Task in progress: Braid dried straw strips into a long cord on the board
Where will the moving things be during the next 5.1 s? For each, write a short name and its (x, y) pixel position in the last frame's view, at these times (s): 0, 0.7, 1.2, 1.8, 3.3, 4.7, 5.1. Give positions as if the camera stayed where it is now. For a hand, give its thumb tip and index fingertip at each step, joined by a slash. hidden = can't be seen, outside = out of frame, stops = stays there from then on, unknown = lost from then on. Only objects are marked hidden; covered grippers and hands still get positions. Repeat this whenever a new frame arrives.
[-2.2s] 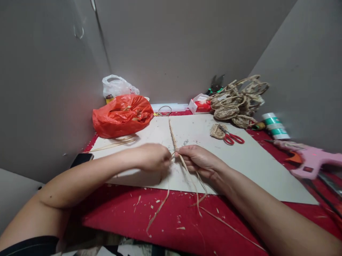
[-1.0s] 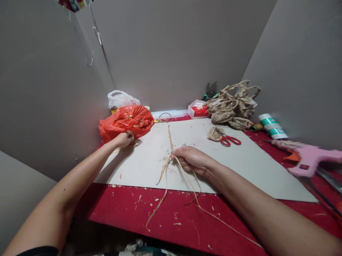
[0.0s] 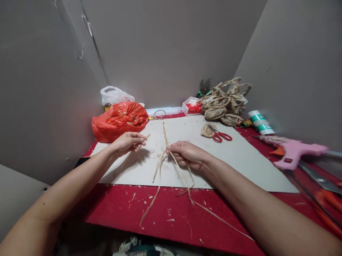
dried straw strip: (138, 143) (154, 162) hidden hidden hidden hidden hidden
left hand: (146, 141)/(144, 140) (163, 149)/(160, 151) (165, 150)/(163, 152) (167, 151)/(170, 154) (167, 147)/(165, 151) (171, 148)/(167, 155) (170, 148)/(163, 154)
right hand: (165, 150)/(169, 154) (166, 149)/(169, 153) (163, 150)/(173, 153) (164, 148)/(173, 153) (165, 148)/(172, 152) (175, 149)/(179, 157) (167, 155)/(169, 163)

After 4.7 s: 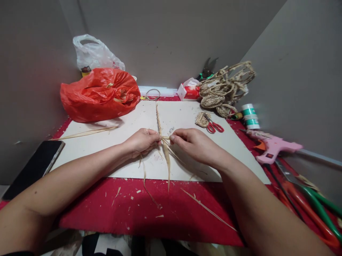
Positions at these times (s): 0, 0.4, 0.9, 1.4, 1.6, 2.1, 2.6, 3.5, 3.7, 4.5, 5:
left hand: (165, 137)/(161, 144) (165, 137)/(156, 143) (164, 140)/(161, 144) (163, 140)/(159, 143) (163, 139)/(158, 143) (161, 138)/(153, 141) (163, 137)/(162, 143) (159, 142)/(154, 151) (160, 151)/(157, 152) (165, 142)/(165, 145) (164, 140)/(162, 142)
right hand: (170, 138)/(173, 147) (160, 145)/(161, 154) (172, 133)/(181, 148) (166, 138)/(167, 142) (166, 141)/(166, 143) (167, 143)/(168, 149) (171, 126)/(168, 133) (160, 139)/(165, 146) (160, 140)/(171, 147) (162, 141)/(166, 145) (162, 140)/(167, 144)

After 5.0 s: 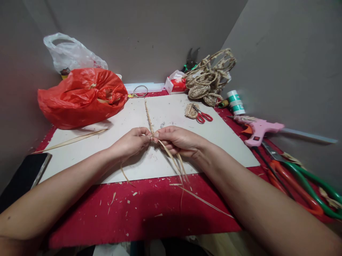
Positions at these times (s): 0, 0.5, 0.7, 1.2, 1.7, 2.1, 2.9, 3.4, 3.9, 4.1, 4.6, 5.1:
left hand: (155, 139)/(153, 141) (155, 137)/(155, 145) (155, 138)/(153, 145) (153, 139)/(147, 143) (155, 138)/(151, 142) (156, 139)/(154, 146) (148, 152)/(148, 152) (149, 140)/(140, 150) (149, 137)/(150, 145) (151, 139)/(151, 147) (151, 141)/(149, 147) (154, 142)/(152, 147)
right hand: (152, 139)/(158, 142) (154, 141)/(156, 147) (154, 142)/(156, 149) (154, 147)/(156, 156) (158, 139)/(168, 150) (149, 136)/(158, 147) (147, 140)/(159, 146) (151, 138)/(155, 143) (150, 138)/(154, 146) (152, 143)/(153, 150) (158, 144)/(161, 154) (153, 168)/(166, 177)

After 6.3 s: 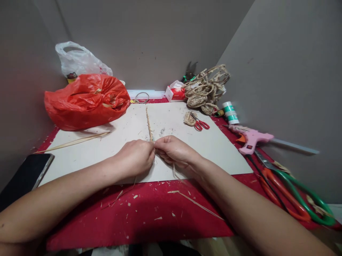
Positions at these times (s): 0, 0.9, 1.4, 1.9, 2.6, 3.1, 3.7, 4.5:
left hand: (153, 153)/(150, 158) (157, 145)/(156, 152) (157, 145)/(153, 152) (157, 148)/(152, 152) (158, 147)/(156, 153) (151, 151)/(149, 159) (142, 155)/(142, 160) (151, 147)/(150, 154)
right hand: (151, 145)/(161, 152) (154, 144)/(157, 150) (158, 148)/(163, 157) (157, 157)/(163, 166) (152, 142)/(159, 154) (149, 146)/(158, 154) (149, 150)/(153, 154) (153, 149)/(155, 158)

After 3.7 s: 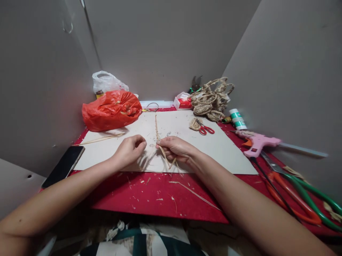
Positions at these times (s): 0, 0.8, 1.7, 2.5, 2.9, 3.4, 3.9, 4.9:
braided straw cord: (157, 137) (158, 135) (154, 136) (148, 135) (151, 136) (151, 136) (152, 136) (155, 137)
left hand: (149, 147)/(149, 152) (158, 144)/(157, 149) (156, 146)/(153, 151) (154, 145)/(150, 148) (151, 148)/(152, 154) (150, 155)/(152, 152) (147, 139)/(148, 145) (157, 146)/(155, 151)
right hand: (156, 145)/(159, 148) (159, 146)/(161, 153) (157, 150)/(156, 154) (150, 141)/(157, 149) (151, 146)/(157, 151) (151, 145)/(159, 151) (151, 144)/(154, 149) (159, 148)/(162, 155)

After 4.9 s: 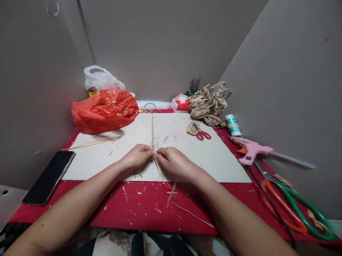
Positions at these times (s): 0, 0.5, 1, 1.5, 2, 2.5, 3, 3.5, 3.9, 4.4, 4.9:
left hand: (155, 154)/(154, 159) (157, 153)/(152, 158) (155, 151)/(153, 156) (156, 155)/(158, 161) (149, 159)/(148, 162) (149, 174)/(150, 175) (152, 152)/(153, 161) (155, 153)/(153, 160) (154, 155)/(151, 161) (154, 153)/(151, 159) (153, 153)/(150, 157)
right hand: (157, 156)/(161, 163) (154, 160)/(156, 169) (158, 143)/(162, 154) (150, 151)/(160, 161) (148, 153)/(156, 161) (149, 154)/(151, 161) (151, 152)/(153, 160) (155, 156)/(156, 164) (155, 159)/(157, 168) (154, 155)/(162, 167) (154, 144)/(157, 150)

